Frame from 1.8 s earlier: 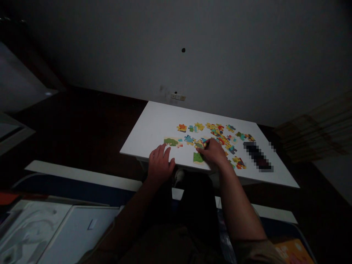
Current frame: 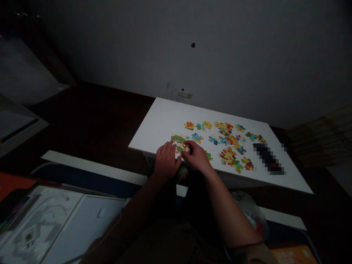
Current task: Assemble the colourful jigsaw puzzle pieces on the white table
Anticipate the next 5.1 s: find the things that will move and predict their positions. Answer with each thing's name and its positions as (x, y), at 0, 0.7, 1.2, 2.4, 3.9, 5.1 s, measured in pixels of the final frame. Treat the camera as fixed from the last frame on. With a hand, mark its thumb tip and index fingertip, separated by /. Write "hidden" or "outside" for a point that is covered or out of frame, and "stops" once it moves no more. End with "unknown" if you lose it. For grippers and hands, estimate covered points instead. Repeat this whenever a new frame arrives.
green puzzle piece with brown branches: (184, 149) (197, 148) (188, 146) (208, 139) (216, 143) (218, 144)
left hand: (180, 157)/(178, 145) (175, 156)/(172, 144) (168, 154)/(165, 143) (183, 150)/(183, 140) stops
right hand: (185, 152)/(184, 143) (199, 146)/(199, 142) (190, 145)/(189, 142) (189, 161)/(191, 148) (202, 162)/(202, 152) (202, 162)/(201, 153)

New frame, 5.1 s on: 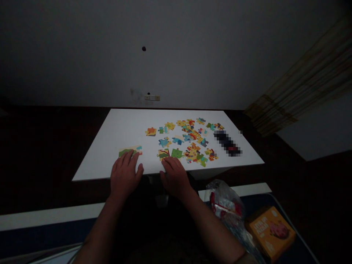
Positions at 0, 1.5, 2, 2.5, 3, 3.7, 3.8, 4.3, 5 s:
right hand: (163, 172)/(161, 162) (196, 161)/(200, 151) (184, 167)/(181, 158) (175, 176)/(172, 167) (176, 174)/(173, 166) (177, 173)/(174, 166) (177, 173)/(174, 166) (193, 133)/(191, 131) (191, 131)/(193, 127)

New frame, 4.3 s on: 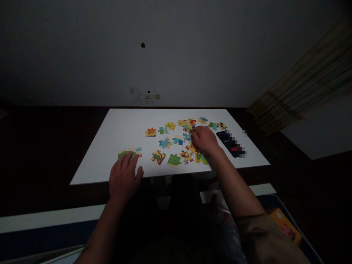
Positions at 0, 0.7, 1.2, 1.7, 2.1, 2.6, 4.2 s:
orange and red puzzle piece: hidden hidden hidden (200, 137) (200, 138) (221, 152) hidden
right hand: (195, 133)/(193, 132) (193, 131)/(195, 126) (199, 129)/(199, 126) (200, 142)/(199, 138) (201, 140)/(202, 135) (227, 156)/(226, 152) (209, 135)/(209, 131)

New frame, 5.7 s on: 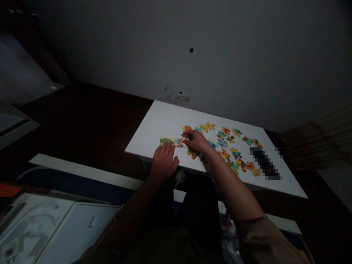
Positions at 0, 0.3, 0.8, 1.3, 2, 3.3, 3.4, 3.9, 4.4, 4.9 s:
cream puzzle piece with pink and teal patches: (182, 141) (181, 146) (179, 147) (180, 148) (180, 149) (190, 150) stops
right hand: (184, 141)/(182, 135) (184, 144)/(182, 138) (182, 146)/(181, 142) (183, 147)/(181, 142) (183, 149)/(181, 148) (227, 175)/(228, 165) (237, 176)/(239, 167) (253, 177)/(254, 169) (245, 176)/(245, 169) (242, 176)/(242, 168)

